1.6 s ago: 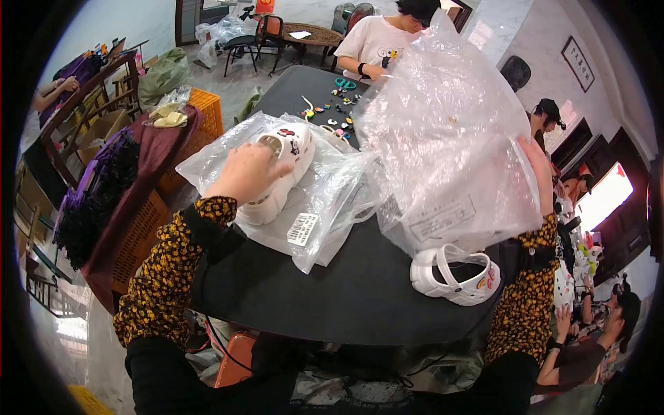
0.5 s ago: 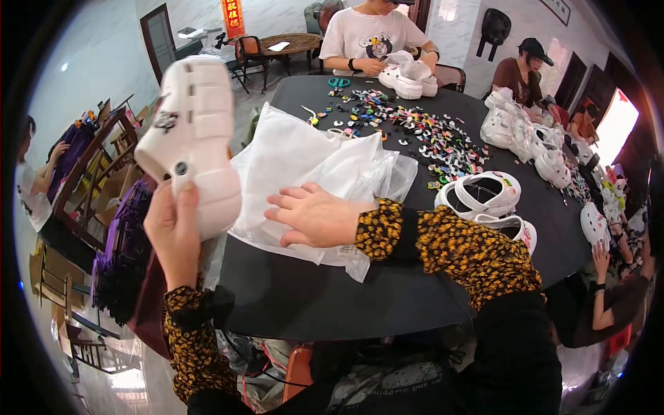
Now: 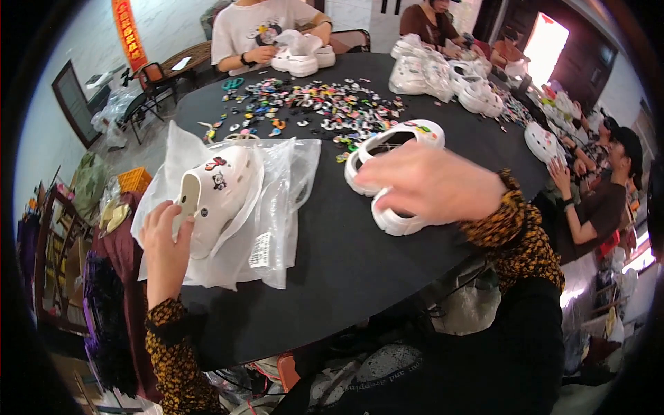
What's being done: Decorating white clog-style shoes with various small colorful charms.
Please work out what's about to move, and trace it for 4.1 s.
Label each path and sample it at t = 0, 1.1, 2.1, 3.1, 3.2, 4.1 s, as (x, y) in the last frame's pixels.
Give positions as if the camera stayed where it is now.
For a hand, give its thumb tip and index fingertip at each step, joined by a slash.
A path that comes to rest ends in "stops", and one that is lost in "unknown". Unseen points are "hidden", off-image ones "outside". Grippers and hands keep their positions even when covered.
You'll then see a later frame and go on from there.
white clog with star and green charms: (394, 145) (402, 144) (363, 180) (358, 183) stops
white clog with pumpkin and baseball charms: (407, 216) (432, 194) (389, 233) stops
left hand: (190, 222)/(181, 210) (401, 175)/(387, 160) (340, 217)/(343, 192) (353, 224)/(351, 215) stops
right hand: (381, 212)/(368, 185) (466, 192)/(462, 183) (464, 195)/(462, 188) (466, 198)/(463, 191) (466, 197)/(463, 191) (415, 131)/(410, 128)

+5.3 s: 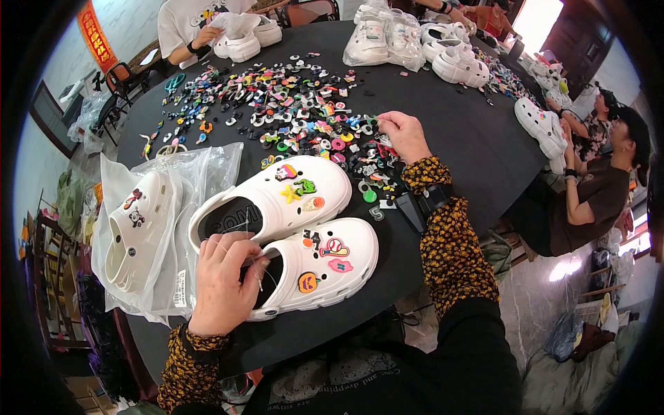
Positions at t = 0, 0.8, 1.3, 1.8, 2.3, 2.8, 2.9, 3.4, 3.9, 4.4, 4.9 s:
right hand: (379, 124)/(377, 120) (374, 124)/(371, 116) (375, 123)/(369, 119) (378, 127)/(372, 117) (376, 123)/(371, 117) (377, 123)/(372, 112) (374, 127)/(369, 118) (328, 148)/(320, 128) (348, 139)/(341, 128) (330, 144)/(327, 139) (325, 148)/(319, 141)

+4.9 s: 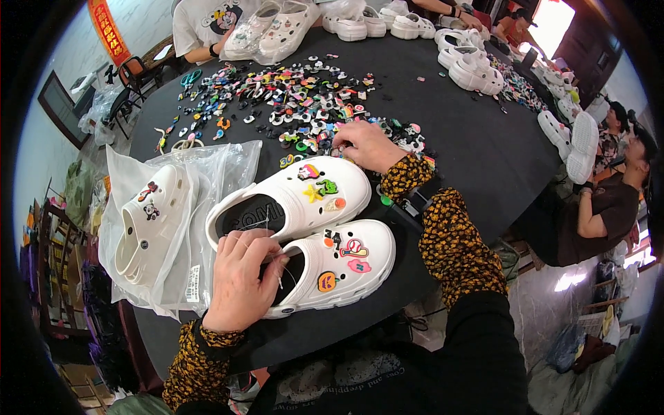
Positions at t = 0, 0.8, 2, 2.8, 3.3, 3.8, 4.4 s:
white clog with star and green charms: (290, 199) (290, 199) (290, 199) (294, 197) (286, 182) (280, 173) (282, 174)
small black charm: hidden (359, 122) (330, 183) (332, 183) (312, 156) (286, 141) (293, 141)
left hand: (279, 260)/(274, 250) (279, 260)/(274, 250) (239, 228)/(244, 223) (282, 205)/(265, 207) (275, 181)/(262, 188) (277, 163)/(278, 173) (285, 163)/(283, 177)
right hand: (343, 150)/(337, 142) (364, 120)/(351, 115) (347, 184)/(335, 180) (344, 187)/(342, 184) (326, 156)/(329, 154) (295, 148)/(296, 143) (318, 167)/(304, 151)

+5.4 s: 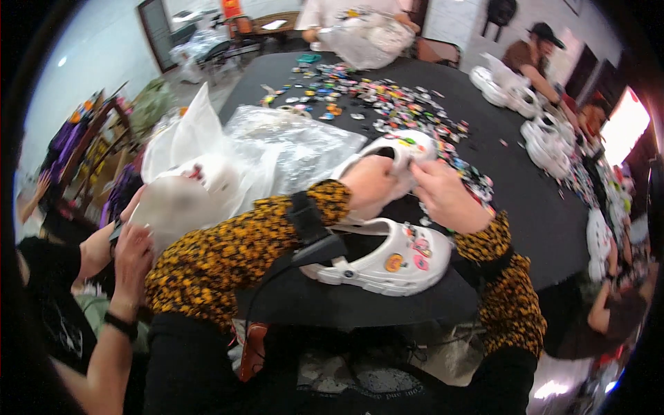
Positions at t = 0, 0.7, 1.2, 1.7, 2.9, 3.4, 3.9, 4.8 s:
left hand: (394, 181)/(387, 180) (392, 182)/(382, 186) (391, 183)/(381, 188) (386, 177)/(392, 172) (389, 180)/(391, 173) (390, 180)/(389, 176) (385, 180)/(385, 177) (360, 160)/(370, 152)
right hand: (422, 189)/(413, 167) (412, 189)/(406, 169) (406, 184)/(399, 172) (418, 183)/(408, 164) (416, 168)/(418, 163) (418, 183)/(409, 170) (411, 181)/(403, 173) (440, 172)/(436, 168)

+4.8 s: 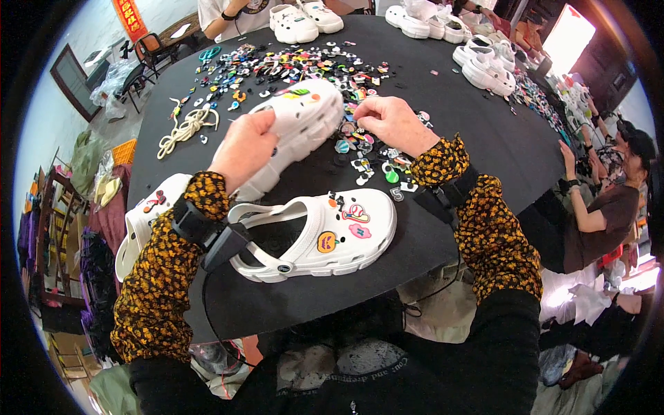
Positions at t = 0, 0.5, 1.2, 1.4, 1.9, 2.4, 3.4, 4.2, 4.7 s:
white clog with star and green charms: (285, 135) (273, 141) (261, 144) (261, 144) (270, 142) (267, 157) (268, 165) (275, 167) (275, 168)
small black charm: hidden hidden hidden hidden (301, 110) (284, 113) hidden hidden hidden
left hand: (270, 139)/(280, 127) (261, 154)/(256, 137) (293, 205)/(290, 194) (272, 168)/(270, 157) (275, 138)/(275, 139) (265, 133)/(275, 133) (268, 165)/(265, 170) (272, 172)/(260, 175) (271, 172)/(257, 177)
right hand: (362, 122)/(358, 119) (372, 136)/(368, 131) (369, 130)/(367, 128) (366, 121)/(362, 119) (307, 107)/(307, 105) (289, 111)/(288, 110) (387, 92)/(386, 89) (384, 147)/(382, 138) (402, 134)/(394, 125)

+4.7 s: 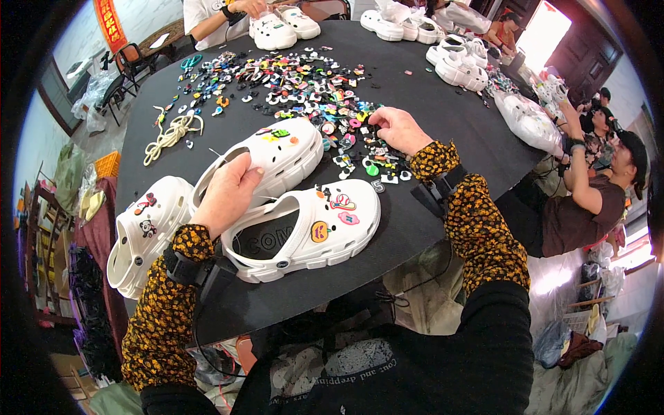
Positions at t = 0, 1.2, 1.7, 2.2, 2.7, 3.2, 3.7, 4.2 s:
white clog with star and green charms: (262, 166) (262, 165) (261, 165) (261, 165) (260, 165) (259, 167) (242, 157) (235, 156)
small pink charm: hidden (360, 129) (360, 131) (356, 124) (354, 131) (325, 129) (252, 127) (251, 120)
left hand: (258, 171)/(245, 177) (260, 171)/(247, 176) (260, 170)/(248, 176) (260, 171)/(247, 176) (259, 170)/(246, 176) (258, 170)/(255, 173) (240, 142)/(249, 139) (239, 134)/(247, 134)
right hand: (380, 131)/(371, 124) (363, 128)/(361, 126) (365, 129)/(361, 129) (366, 128)/(358, 119) (362, 134)/(356, 121) (331, 128)/(326, 122) (260, 123)/(251, 114) (258, 122)/(252, 113)

